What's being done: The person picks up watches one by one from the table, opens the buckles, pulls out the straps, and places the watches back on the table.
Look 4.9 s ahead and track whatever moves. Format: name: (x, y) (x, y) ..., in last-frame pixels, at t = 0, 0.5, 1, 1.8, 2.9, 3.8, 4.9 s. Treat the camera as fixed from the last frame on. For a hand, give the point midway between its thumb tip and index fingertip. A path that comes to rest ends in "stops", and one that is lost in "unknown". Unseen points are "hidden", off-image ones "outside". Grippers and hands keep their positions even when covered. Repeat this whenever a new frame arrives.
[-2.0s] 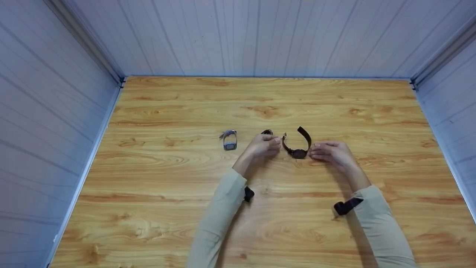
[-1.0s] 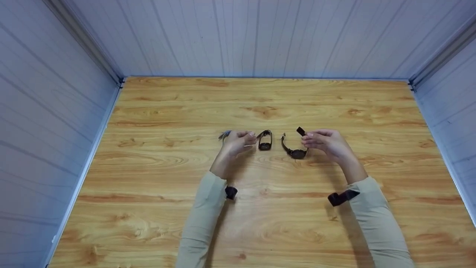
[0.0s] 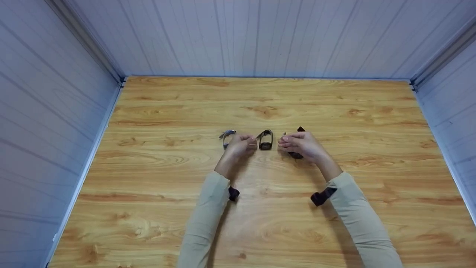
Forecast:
dark brown strap wristwatch: (266, 141) (266, 141) (265, 141) (265, 141) (269, 139) (276, 140) (276, 143)
left hand: (254, 138) (254, 138) (256, 139) (257, 140) (260, 139) (265, 141) (267, 146)
right hand: (280, 137) (274, 140) (273, 141) (272, 143) (277, 141) (284, 141) (285, 145)

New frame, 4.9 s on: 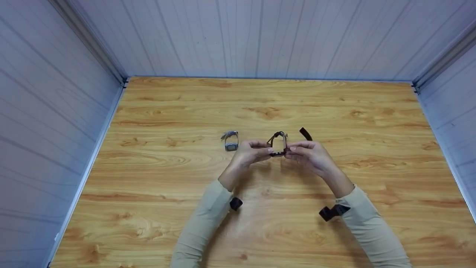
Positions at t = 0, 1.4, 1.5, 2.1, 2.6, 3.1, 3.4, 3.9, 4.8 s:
dark brown strap wristwatch: (278, 144) (280, 150) (280, 150) (281, 151) stops
left hand: (269, 148) (275, 148) (276, 148) (278, 149) (277, 150) (279, 149) (280, 149) stops

